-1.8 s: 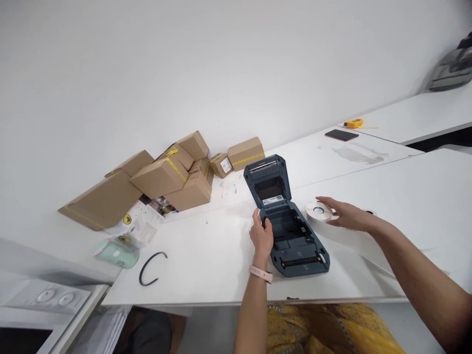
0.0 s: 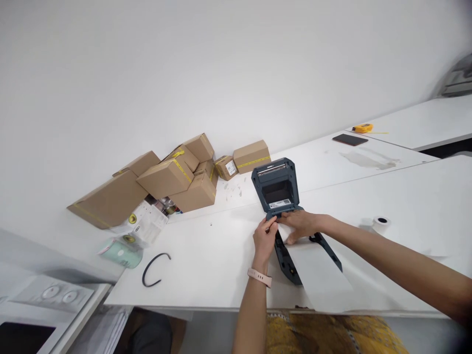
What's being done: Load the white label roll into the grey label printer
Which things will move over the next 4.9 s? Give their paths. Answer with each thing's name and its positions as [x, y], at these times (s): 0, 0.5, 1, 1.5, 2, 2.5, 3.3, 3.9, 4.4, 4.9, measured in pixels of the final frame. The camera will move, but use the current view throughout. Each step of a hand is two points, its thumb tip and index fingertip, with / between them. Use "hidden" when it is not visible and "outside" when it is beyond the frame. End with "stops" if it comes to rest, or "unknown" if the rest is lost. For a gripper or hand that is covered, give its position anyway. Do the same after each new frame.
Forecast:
grey label printer: [295, 232] [296, 231] [297, 231] [305, 238] [305, 241] stops
left hand: [275, 224]/[277, 218] [277, 226]/[277, 217] [289, 278]/[267, 263] [337, 308]/[349, 328] [337, 319]/[351, 336] [320, 309]/[326, 316] [289, 257]/[274, 246] [333, 311]/[335, 322] [337, 325]/[342, 328] [299, 290]/[304, 300]

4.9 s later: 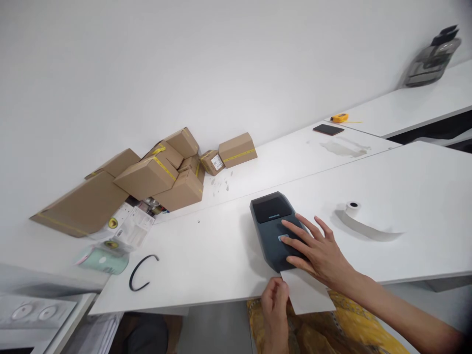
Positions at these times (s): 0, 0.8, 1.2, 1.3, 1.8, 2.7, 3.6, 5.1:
grey label printer: [281, 233] [283, 230] [282, 225] [281, 224] [278, 220] stops
large white label roll: [276, 223] [276, 223] [276, 223] [276, 223] [276, 223] [274, 221] [319, 200] [308, 209]
small white paper roll: [353, 209] [353, 209] [353, 209] [353, 209] [353, 209] [353, 209] hidden [330, 204]
left hand: [279, 277]/[285, 285] [263, 255]/[254, 239] [241, 220]/[240, 212] [252, 217]/[248, 212] [258, 216]/[253, 209] [257, 217]/[249, 208] [258, 214]/[246, 210] [260, 215]/[247, 210]
right hand: [286, 253]/[280, 241] [314, 240]/[303, 218] [284, 192]/[274, 181] [274, 174]/[267, 168] [258, 142]/[260, 156] [281, 231]/[262, 213] [326, 211]/[306, 195] [328, 214]/[319, 212]

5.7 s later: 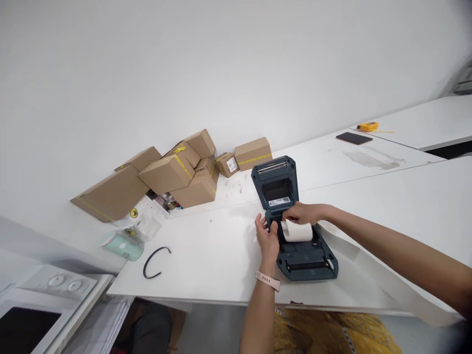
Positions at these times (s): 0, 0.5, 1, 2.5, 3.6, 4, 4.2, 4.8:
left hand: [274, 221]/[261, 214] [274, 222]/[266, 215] [275, 224]/[273, 217] [306, 273]/[318, 272] [298, 277]/[309, 276] [300, 278]/[309, 277] [300, 278]/[310, 278] [300, 281]/[311, 283]

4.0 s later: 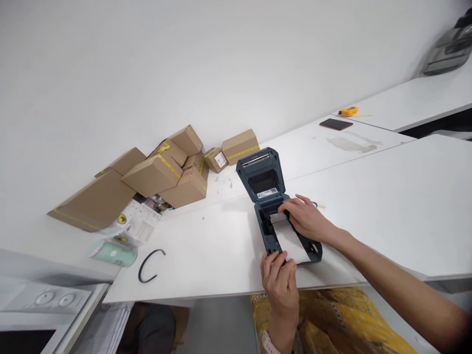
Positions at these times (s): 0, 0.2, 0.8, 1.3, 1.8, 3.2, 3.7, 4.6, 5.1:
grey label printer: [280, 217] [281, 217] [281, 218] [280, 218] [285, 226] stops
left hand: [287, 266]/[296, 264] [287, 266]/[297, 265] [288, 269]/[298, 269] [288, 270]/[298, 271] [287, 269]/[298, 271] [291, 261]/[283, 254] [277, 275]/[294, 291] [295, 270]/[307, 286] [262, 264]/[262, 255]
right hand: [293, 215]/[280, 214] [281, 215]/[277, 217] [279, 219]/[281, 223] [271, 143]/[265, 140] [299, 223]/[287, 209] [303, 238]/[308, 220] [330, 251]/[324, 231] [320, 253]/[316, 234] [291, 250]/[284, 235]

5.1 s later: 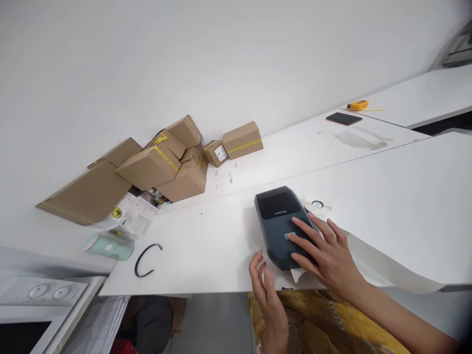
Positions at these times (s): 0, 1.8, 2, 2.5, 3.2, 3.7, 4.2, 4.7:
grey label printer: [286, 228] [285, 219] [285, 219] [285, 218] [283, 218] [285, 219] [286, 218] [279, 220]
large white label roll: [318, 207] [318, 207] [318, 207] [318, 207] [318, 207] [318, 207] [298, 214] [278, 220]
small white paper roll: hidden [287, 224] [287, 225] [284, 217] [370, 199] stops
left hand: [264, 266]/[263, 256] [269, 212]/[252, 201] [268, 212]/[254, 200] [262, 214]/[253, 201] [262, 213]/[255, 202] [264, 214]/[255, 202] [265, 214]/[268, 211] [262, 209]/[266, 210]
right hand: [294, 252]/[288, 237] [278, 218]/[282, 222] [274, 223]/[274, 219] [293, 223]/[284, 216] [371, 200]/[374, 191] [329, 218]/[322, 195] unknown

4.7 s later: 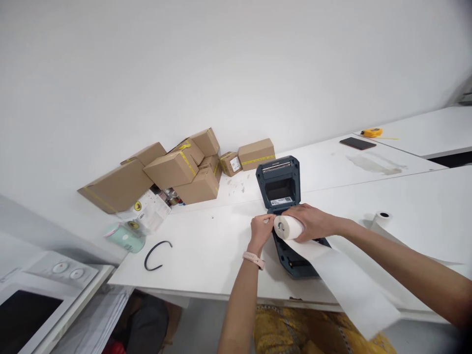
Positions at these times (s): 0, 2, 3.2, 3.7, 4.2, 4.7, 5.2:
grey label printer: [290, 228] [296, 229] [301, 234] stops
left hand: [275, 216]/[278, 218] [274, 217]/[277, 219] [327, 297]/[329, 305] [325, 304]/[331, 317] [284, 262]/[267, 250] [291, 254]/[273, 241] [294, 276]/[285, 268]
right hand: [299, 238]/[282, 220] [290, 235]/[284, 222] [326, 232]/[309, 225] [326, 242]/[326, 222] [328, 248]/[327, 231] [328, 252]/[326, 234] [333, 257]/[324, 236]

